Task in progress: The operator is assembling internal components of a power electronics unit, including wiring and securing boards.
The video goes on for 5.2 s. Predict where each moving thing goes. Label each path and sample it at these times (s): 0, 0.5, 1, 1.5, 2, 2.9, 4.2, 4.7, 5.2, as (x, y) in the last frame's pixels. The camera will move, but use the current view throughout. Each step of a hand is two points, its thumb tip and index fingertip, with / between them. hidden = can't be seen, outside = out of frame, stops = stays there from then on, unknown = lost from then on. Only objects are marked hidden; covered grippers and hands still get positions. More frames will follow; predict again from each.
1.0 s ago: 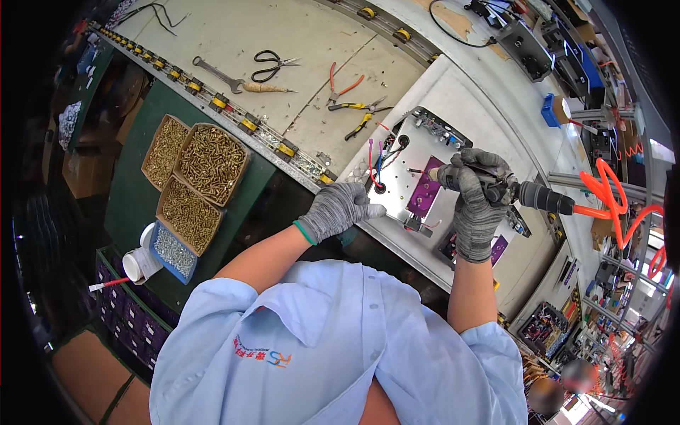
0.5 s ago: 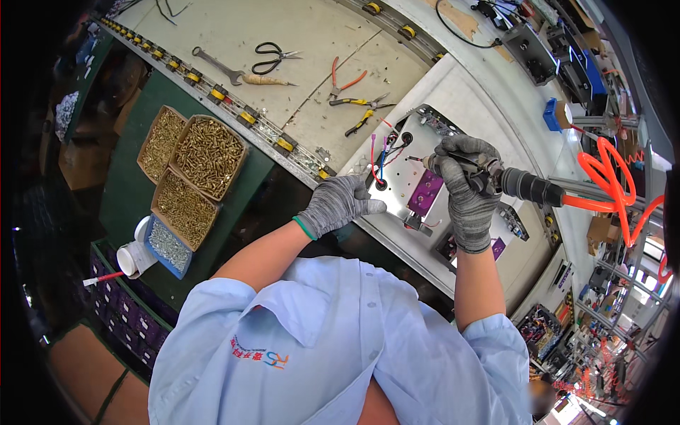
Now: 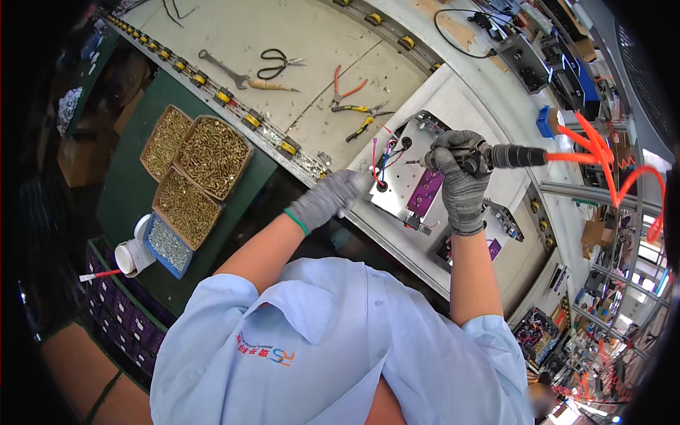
pneumatic screwdriver with orange hose: (480, 158) (488, 164) (505, 259) (509, 271) (513, 265) (452, 202) (528, 320) (546, 318) (537, 356)
left hand: (370, 185)/(359, 190) (362, 183)/(367, 190) (361, 192)/(367, 205) (377, 201)/(380, 215) (379, 202)/(381, 223) (339, 190)/(349, 199) (424, 211)/(423, 228) (456, 218)/(448, 238) (480, 259)/(467, 272)
right hand: (438, 149)/(449, 139) (445, 156)/(456, 139) (482, 257)/(506, 229) (482, 269)/(509, 240) (494, 264)/(519, 238) (407, 195)/(416, 184) (513, 312)/(538, 299) (524, 320)/(550, 305) (524, 346)/(542, 339)

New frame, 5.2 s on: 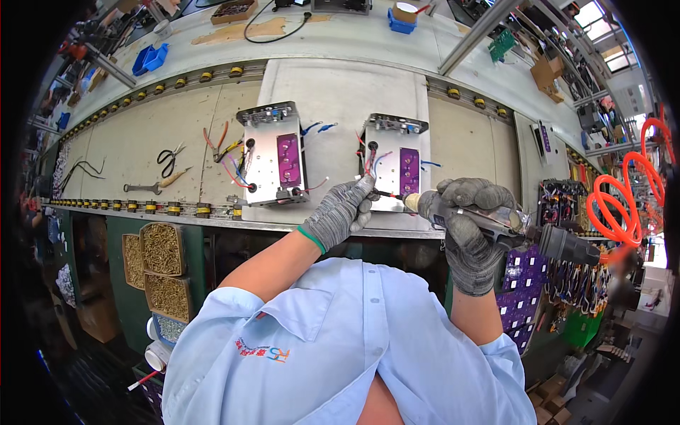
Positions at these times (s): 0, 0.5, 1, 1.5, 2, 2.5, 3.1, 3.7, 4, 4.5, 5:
pneumatic screwdriver with orange hose: (494, 223) (496, 180) (441, 136) (429, 132) (427, 142) (470, 160) (469, 203) (469, 208) (472, 190) (469, 190) (456, 175)
left hand: (368, 177)/(370, 198) (374, 199)/(357, 217) (381, 210)/(358, 215) (373, 170)/(360, 173) (338, 191)/(342, 201) (343, 210)/(350, 220) (345, 203)/(356, 218) (349, 197)/(358, 217) (346, 199)/(363, 219) (353, 191)/(365, 212) (342, 212)/(350, 228)
right hand: (456, 224)/(479, 196) (471, 174)/(479, 155) (404, 137)/(409, 123) (394, 143)/(397, 129) (393, 153)/(395, 137) (432, 168)/(433, 146) (447, 213)/(458, 181) (444, 220)/(457, 186) (455, 195)/(464, 167) (462, 195)/(472, 165) (420, 175)/(426, 160)

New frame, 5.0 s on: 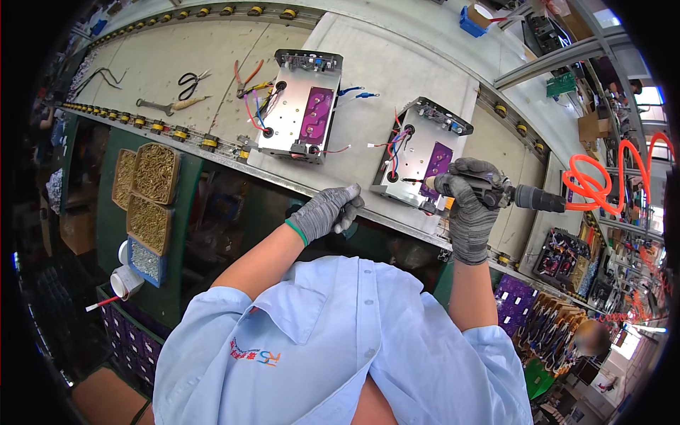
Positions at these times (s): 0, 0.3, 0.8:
pneumatic screwdriver with orange hose: (491, 191) (466, 187) (527, 218)
left hand: (355, 187)/(357, 207) (358, 187)/(356, 204) (392, 146)/(376, 151)
right hand: (455, 178)/(465, 165) (417, 182)/(428, 170) (481, 198)/(500, 180)

